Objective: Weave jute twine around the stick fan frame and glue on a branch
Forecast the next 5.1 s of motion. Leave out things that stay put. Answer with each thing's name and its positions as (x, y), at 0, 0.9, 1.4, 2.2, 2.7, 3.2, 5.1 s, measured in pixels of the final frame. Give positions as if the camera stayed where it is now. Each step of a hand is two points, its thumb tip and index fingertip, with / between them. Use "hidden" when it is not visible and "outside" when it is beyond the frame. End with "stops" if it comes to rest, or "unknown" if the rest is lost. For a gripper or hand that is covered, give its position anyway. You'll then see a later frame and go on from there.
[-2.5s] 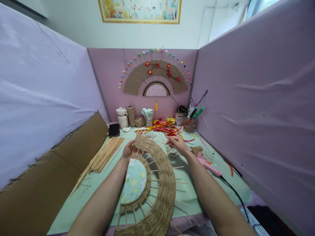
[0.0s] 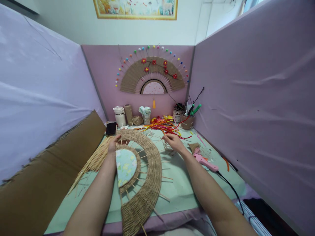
jute-woven stick fan frame: (142, 169) (146, 167) (151, 150) (144, 142) (141, 140) (138, 137) (136, 146)
loose jute twine strand: (168, 147) (167, 151) (171, 147) (170, 146) (170, 147) (167, 148) (160, 142)
left hand: (122, 135)/(124, 128) (124, 136)/(128, 133) (134, 139)/(138, 137) (131, 139)/(134, 134) (129, 137)/(131, 133) (126, 136)/(127, 131) (121, 141)/(129, 136)
right hand: (163, 136)/(164, 141) (159, 144)/(162, 145) (167, 134)/(168, 137) (168, 132)/(169, 136) (166, 133)/(167, 136) (164, 136)/(163, 137) (156, 143)/(155, 145)

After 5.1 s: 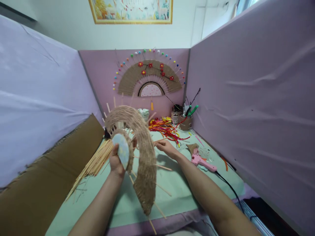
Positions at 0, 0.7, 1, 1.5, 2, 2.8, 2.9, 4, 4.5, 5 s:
jute-woven stick fan frame: (134, 148) (92, 164) (116, 158) (152, 151) (151, 149) (138, 139) (138, 139) (133, 137) stops
loose jute twine strand: (158, 144) (142, 144) (142, 140) hidden hidden (164, 138) (164, 138) (162, 145) (163, 149) (161, 153)
left hand: (119, 144)/(127, 139) (75, 157)/(84, 144) unknown
right hand: (154, 145)/(153, 147) (184, 129)/(183, 130) (182, 128)/(181, 131) unknown

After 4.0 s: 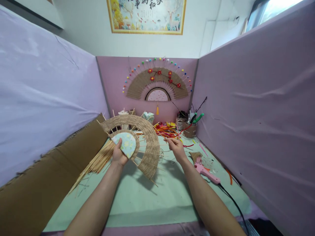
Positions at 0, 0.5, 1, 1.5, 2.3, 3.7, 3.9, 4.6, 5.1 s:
jute-woven stick fan frame: (137, 139) (137, 138) (136, 138) (134, 136) (136, 133) (136, 132) (138, 132) (141, 139) (139, 138)
loose jute twine strand: (165, 150) (166, 154) (163, 158) (163, 157) (167, 157) (166, 160) (166, 159) (166, 158) (159, 159)
left hand: (121, 139)/(127, 135) (122, 140)/(127, 136) (121, 140)/(126, 136) (120, 140)/(123, 136) (124, 138)/(127, 133) (126, 137)/(129, 134) (126, 136)/(129, 132) (129, 140)/(133, 136) (126, 136)/(129, 133)
right hand: (168, 139)/(164, 141) (170, 148)/(167, 151) (163, 154)/(159, 155) (168, 154)/(166, 158) (170, 154)/(166, 154) (166, 169)/(164, 172) (168, 164)/(169, 166) (168, 164)/(168, 165) (157, 162)/(160, 163)

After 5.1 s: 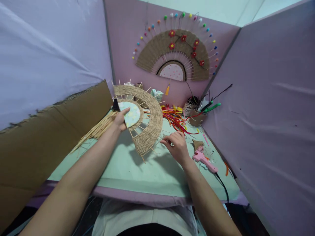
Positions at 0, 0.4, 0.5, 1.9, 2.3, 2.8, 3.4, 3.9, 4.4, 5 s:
jute-woven stick fan frame: (144, 115) (143, 118) (143, 119) (143, 119) (144, 118) (144, 119) (147, 119) (148, 121) (149, 122) (145, 121)
left hand: (130, 109)/(134, 107) (131, 113)/(134, 111) (130, 114)/(134, 112) (131, 114)/(136, 112) (132, 114)/(135, 112) (130, 115)/(135, 113) (132, 116)/(136, 112) (134, 116)/(138, 113) (134, 115)/(138, 112) (129, 114)/(135, 111)
right hand: (161, 141)/(164, 143) (162, 144)/(162, 145) (163, 143)/(162, 144) (158, 165)/(158, 161) (153, 155)/(154, 154) (153, 156)/(152, 158) (167, 143)/(165, 144) (164, 144)/(165, 145) (162, 144)/(163, 137) (171, 135)/(172, 136)

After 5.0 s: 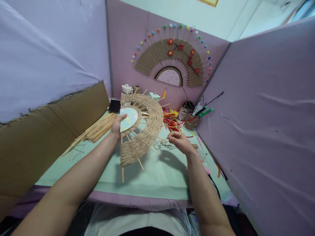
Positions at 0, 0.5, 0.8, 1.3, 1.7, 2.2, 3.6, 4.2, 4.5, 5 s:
jute-woven stick fan frame: (142, 123) (142, 125) (143, 126) (144, 128) (144, 127) (144, 131) (130, 143) (136, 151) (138, 154) (141, 156)
loose jute twine strand: (163, 144) (166, 142) (168, 141) (168, 143) (167, 142) (170, 139) (164, 127) (169, 128) (169, 129) (169, 132)
left hand: (127, 116)/(133, 113) (129, 118)/(133, 115) (130, 119)/(135, 115) (131, 119)/(136, 117) (132, 119)/(136, 116) (134, 120)/(137, 118) (125, 127)/(128, 125) (132, 133)/(133, 129) (134, 135)/(135, 130) (136, 138)/(138, 133)
right hand: (168, 137)/(169, 139) (174, 133)/(175, 134) (173, 134)/(173, 135) (169, 136)/(169, 137) (167, 136)/(167, 138) (173, 132)/(172, 132) (166, 125)/(165, 126) (175, 125)/(173, 125) (173, 126)/(171, 126) (167, 131)/(165, 131)

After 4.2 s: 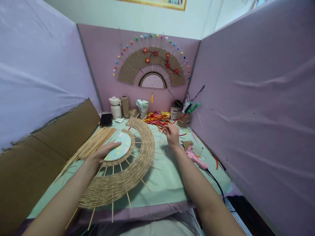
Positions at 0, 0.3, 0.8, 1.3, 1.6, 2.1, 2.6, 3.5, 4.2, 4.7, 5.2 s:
jute-woven stick fan frame: (130, 161) (132, 163) (135, 166) (136, 169) (136, 172) (140, 177) (140, 179) (142, 181) (145, 186) stops
loose jute twine strand: (160, 131) (160, 132) (160, 135) (163, 135) (169, 135) (170, 137) (172, 139) (165, 134) (161, 132) (161, 131) (155, 123)
left hand: (123, 144)/(125, 140) (125, 145)/(126, 140) (127, 148)/(130, 143) (128, 150)/(132, 145) (127, 152)/(133, 146) (131, 156)/(136, 152) (133, 157)/(137, 151) (132, 160)/(139, 153) (134, 164)/(142, 158) (135, 165)/(142, 162) (135, 165)/(142, 162)
right hand: (164, 127)/(163, 127) (163, 128)/(161, 129) (158, 134)/(156, 135) (163, 129)/(161, 130) (170, 125)/(168, 128) (168, 126)/(167, 128) (170, 126)/(171, 126) (166, 128)/(165, 128) (160, 135)/(159, 134) (162, 130)/(162, 129) (160, 124)/(160, 120)

